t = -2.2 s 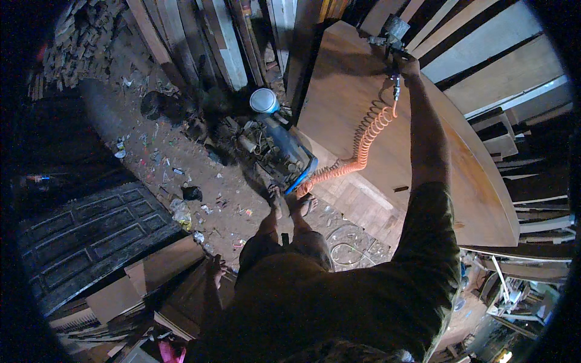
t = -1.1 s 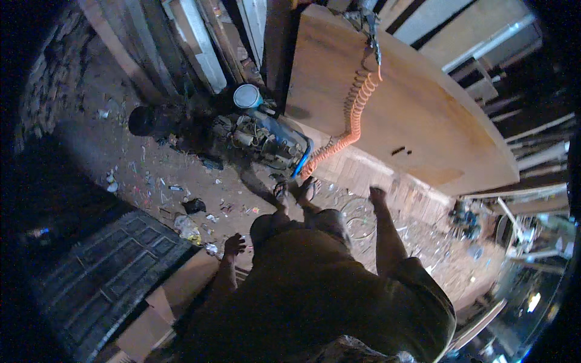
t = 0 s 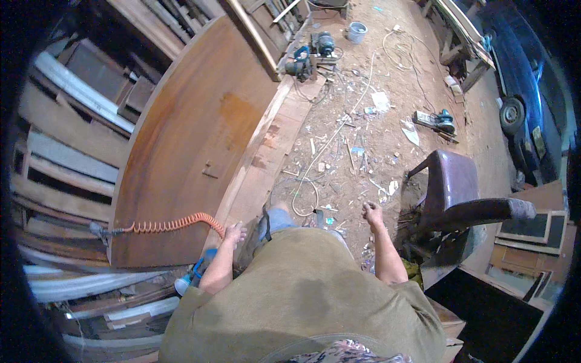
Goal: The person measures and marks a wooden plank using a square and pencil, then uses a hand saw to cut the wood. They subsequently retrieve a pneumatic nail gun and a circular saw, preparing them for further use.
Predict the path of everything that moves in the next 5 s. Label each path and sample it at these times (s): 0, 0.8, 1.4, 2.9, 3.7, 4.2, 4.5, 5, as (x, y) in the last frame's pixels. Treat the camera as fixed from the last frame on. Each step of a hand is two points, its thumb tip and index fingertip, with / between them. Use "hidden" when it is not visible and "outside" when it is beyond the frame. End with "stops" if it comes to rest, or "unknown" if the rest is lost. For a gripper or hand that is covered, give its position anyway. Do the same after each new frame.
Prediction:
blue and silver corded router with wooden guide fence: (300, 65) (300, 65) (300, 65) (339, 29) (417, 7) (416, 11) (421, 1) outside
left hand: (240, 221)/(243, 225) (342, 65)/(340, 70) (342, 50)/(340, 56) (351, 28)/(350, 32) (405, 4)/(401, 9) (404, 17)/(406, 17) outside outside
right hand: (363, 203)/(363, 204) (413, 180)/(410, 183) (436, 73)/(434, 76) (355, 27)/(356, 33) (418, 8)/(416, 10) outside/(422, 3) outside outside

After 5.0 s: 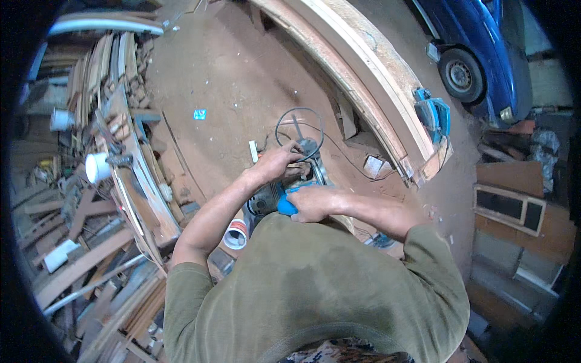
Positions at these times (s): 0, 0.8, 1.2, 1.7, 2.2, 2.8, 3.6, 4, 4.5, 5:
blue and silver corded router with wooden guide fence: (286, 191) (339, 103) (361, 18) outside outside outside outside outside outside outside
left hand: (301, 170)/(303, 160) (317, 2)/(312, 9) (231, 10)/(232, 15) (201, 74)/(204, 72) outside/(317, 9) (339, 4)/(334, 1) (322, 19)/(318, 6) (322, 20)/(317, 5) (329, 15)/(320, 3) (343, 16)/(326, 2)
right hand: (296, 219)/(299, 208) (330, 126)/(339, 128) (372, 33)/(372, 44) outside/(371, 2) (342, 22)/(344, 24) (312, 25)/(313, 26) outside outside outside/(354, 2) outside

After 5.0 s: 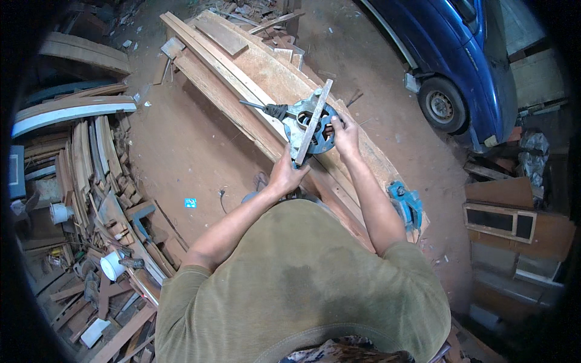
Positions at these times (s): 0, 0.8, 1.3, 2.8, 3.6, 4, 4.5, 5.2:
blue and silver corded router with wooden guide fence: (310, 129) (307, 127) (307, 128) (306, 128) (288, 119) (289, 118) (293, 121) (294, 120)
left hand: (307, 167)/(288, 142) (306, 167)/(288, 144) (305, 168)/(284, 143) (300, 166)/(287, 141) (282, 142)/(277, 138) (282, 142)/(278, 139) (285, 145)/(282, 132) (286, 153)/(281, 130)
right hand: (333, 118)/(333, 115) (314, 141)/(314, 135) (315, 139)/(315, 129) (314, 133)/(320, 123) (295, 110)/(301, 100) (294, 114)/(300, 106) (298, 118)/(301, 110) (302, 120)/(308, 110)

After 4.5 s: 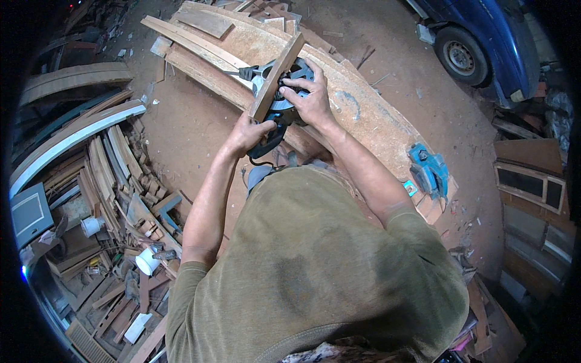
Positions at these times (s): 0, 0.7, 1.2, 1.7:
left hand: (276, 124)/(272, 109) (279, 132)/(272, 107) (281, 133)/(272, 109) (285, 138)/(274, 109)
right hand: (284, 92)/(287, 82) (289, 92)/(294, 80) (291, 99)/(292, 90) (298, 99)/(302, 89)

